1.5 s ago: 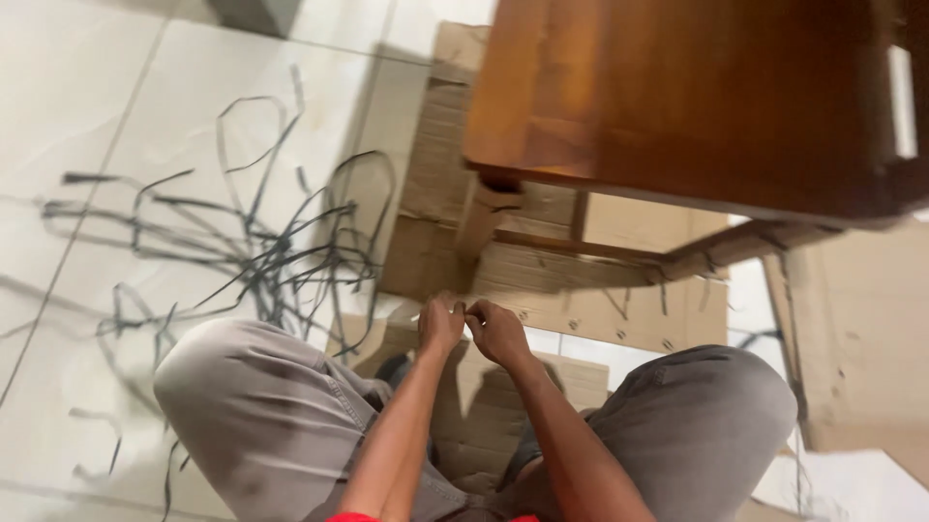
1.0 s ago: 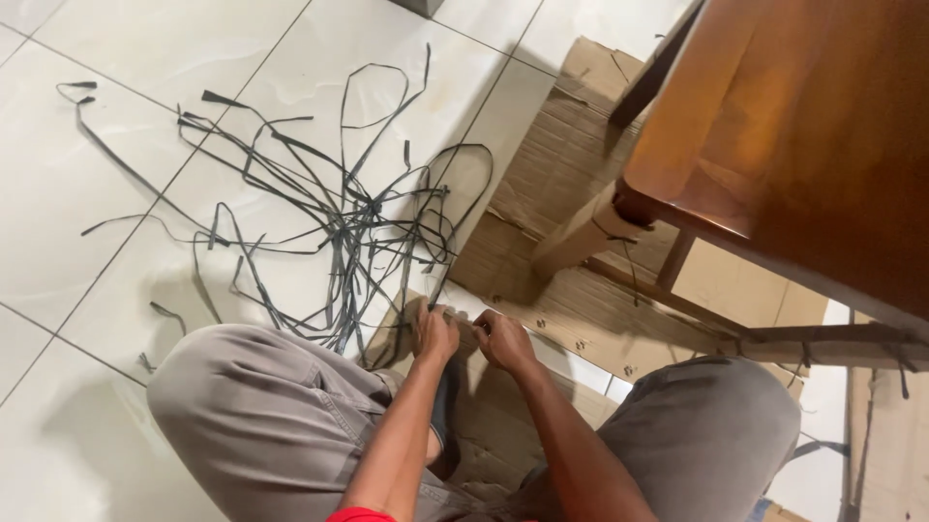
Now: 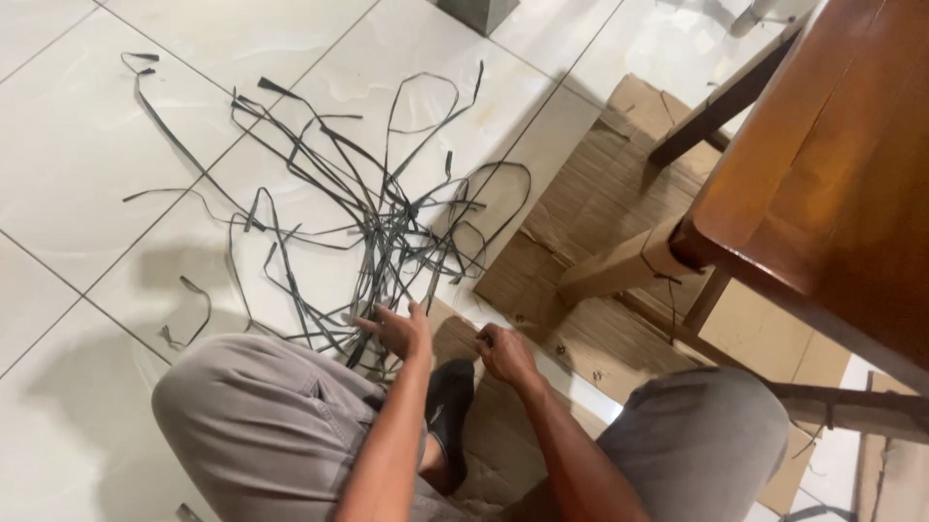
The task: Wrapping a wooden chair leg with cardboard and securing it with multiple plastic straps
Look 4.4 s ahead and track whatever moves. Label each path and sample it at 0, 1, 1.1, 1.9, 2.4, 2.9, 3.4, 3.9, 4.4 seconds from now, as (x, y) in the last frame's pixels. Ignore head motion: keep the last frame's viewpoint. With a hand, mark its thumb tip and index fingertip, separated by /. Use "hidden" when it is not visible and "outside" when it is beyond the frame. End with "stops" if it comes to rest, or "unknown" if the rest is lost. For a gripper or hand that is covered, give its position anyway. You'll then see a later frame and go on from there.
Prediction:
left hand: (414, 301)/(379, 298) (486, 270)/(475, 260) (500, 283)/(490, 274) (404, 293)/(374, 288) (423, 293)/(419, 295) (360, 294)/(334, 292) (432, 296)/(423, 278) (415, 295)/(406, 282) (404, 283)/(393, 277)

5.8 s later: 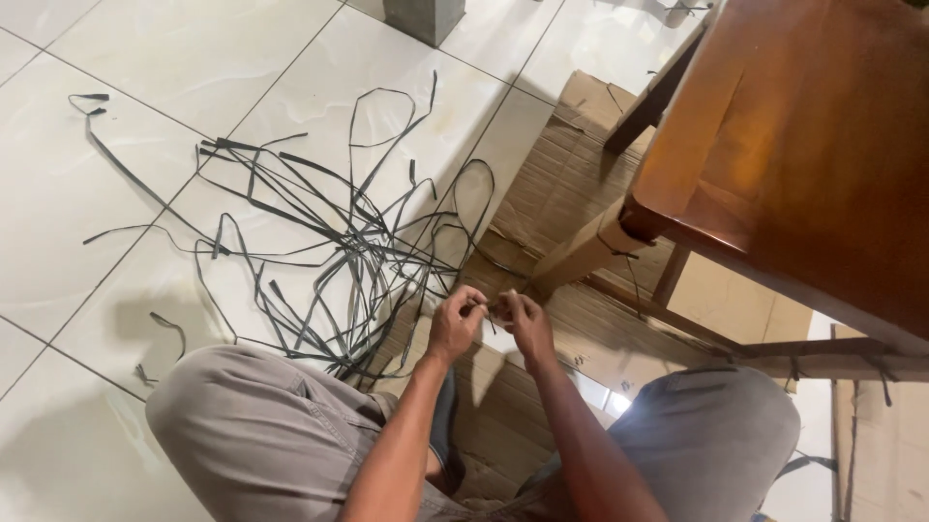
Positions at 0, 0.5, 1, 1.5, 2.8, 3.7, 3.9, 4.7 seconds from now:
short black plastic strap: (488, 310) (516, 320) (552, 320) (558, 337) (537, 343) (546, 335) (556, 324) (580, 273)
left hand: (485, 310)/(486, 303) (501, 350)/(502, 341) (558, 321)/(556, 314) (531, 288)/(528, 288) (533, 328)/(532, 332) (547, 321)/(542, 322) (538, 276)/(534, 278) (590, 219)/(598, 230)
right hand: (509, 296)/(500, 303) (553, 297)/(546, 294) (551, 341)/(546, 345) (597, 356)/(594, 360) (544, 362)/(543, 357) (556, 349)/(554, 354) (588, 343)/(585, 348) (601, 269)/(596, 261)

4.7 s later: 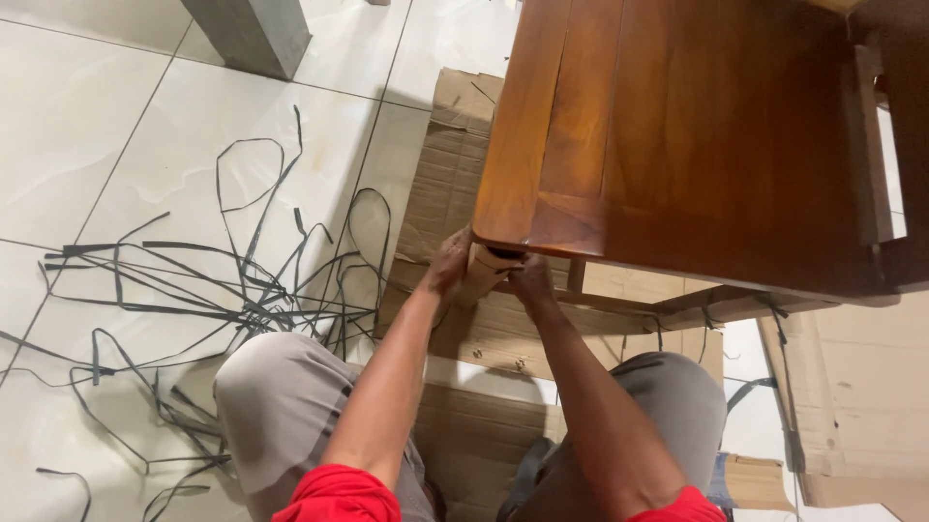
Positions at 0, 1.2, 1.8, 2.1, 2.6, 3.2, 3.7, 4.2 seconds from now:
short black plastic strap: (486, 276) (478, 291) (490, 300) (486, 302) (482, 302) (483, 297) (487, 295) (498, 296)
left hand: (477, 222)/(490, 228) (451, 273)/(449, 276) (486, 286)/(482, 286) (488, 289)/(483, 291) (482, 296)/(482, 296) (484, 303)/(487, 295) (486, 304)/(490, 298) (503, 305)/(503, 306)
right hand: (506, 264)/(500, 257) (512, 288)/(506, 298) (499, 306)/(495, 308) (486, 321)/(485, 313) (480, 334)/(479, 324) (485, 294)/(488, 289) (489, 295)/(488, 289) (513, 311)/(505, 300)

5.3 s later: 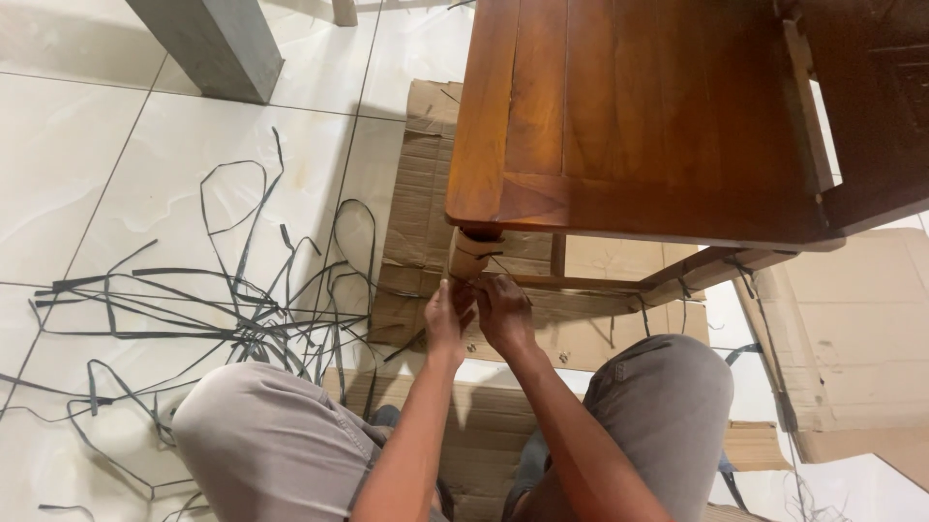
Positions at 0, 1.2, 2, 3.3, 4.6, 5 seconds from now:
left hand: (447, 281)/(461, 286) (472, 299)/(469, 291) (458, 301)/(459, 306) (470, 288)/(473, 293) (476, 306)/(477, 310) (475, 304)/(477, 311)
right hand: (475, 290)/(476, 288) (477, 297)/(470, 290) (489, 279)/(494, 280) (483, 294)/(472, 292) stops

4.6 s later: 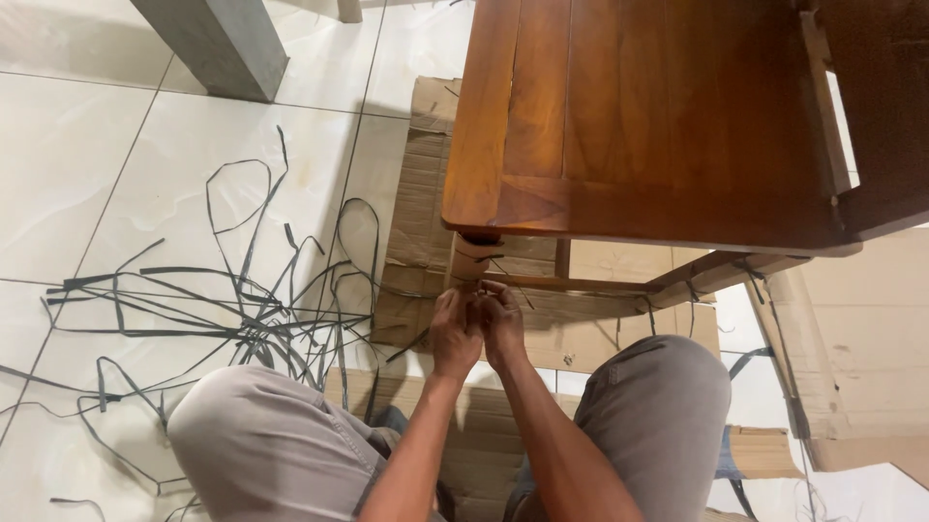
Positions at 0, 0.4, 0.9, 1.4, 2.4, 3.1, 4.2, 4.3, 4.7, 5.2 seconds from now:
left hand: (480, 302)/(480, 305) (478, 300)/(480, 306) (478, 293)/(477, 298) (470, 290)/(473, 293) (471, 285)/(470, 294) (456, 291)/(472, 292) (469, 292)/(472, 296) (469, 291)/(471, 295) (468, 288)/(469, 293) (471, 284)/(477, 295)

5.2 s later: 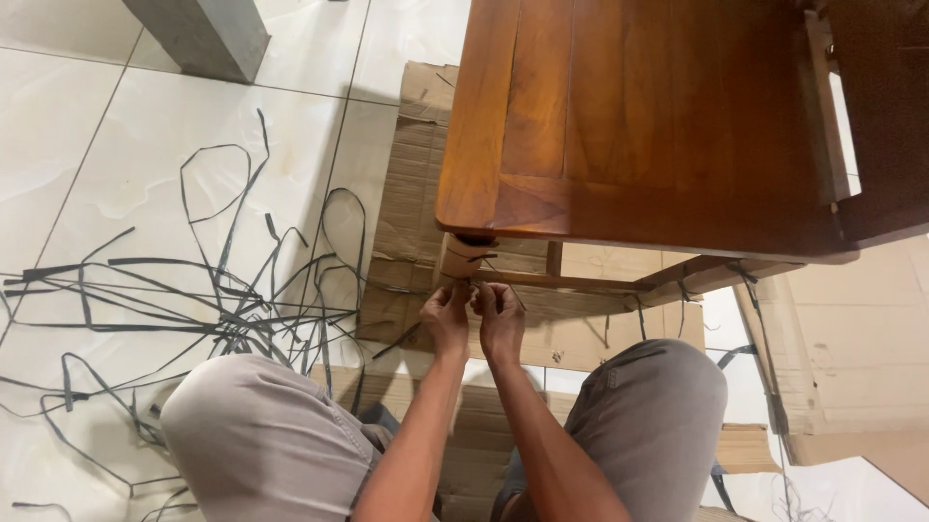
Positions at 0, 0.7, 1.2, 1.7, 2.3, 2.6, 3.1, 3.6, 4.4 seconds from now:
left hand: (468, 280)/(473, 291) (465, 283)/(469, 288) (463, 284)/(467, 288) (458, 284)/(465, 285) (472, 280)/(471, 285) (474, 281)/(471, 283) (475, 304)/(473, 304) (438, 348)/(434, 337) (383, 376)/(366, 365)
right hand: (481, 285)/(478, 291) (486, 294)/(479, 300) (493, 293)/(485, 300) (489, 291)/(485, 296) (486, 296)/(482, 303) (484, 299)/(480, 307) (476, 317)/(476, 327) (457, 341)/(454, 346) (387, 373)/(392, 371)

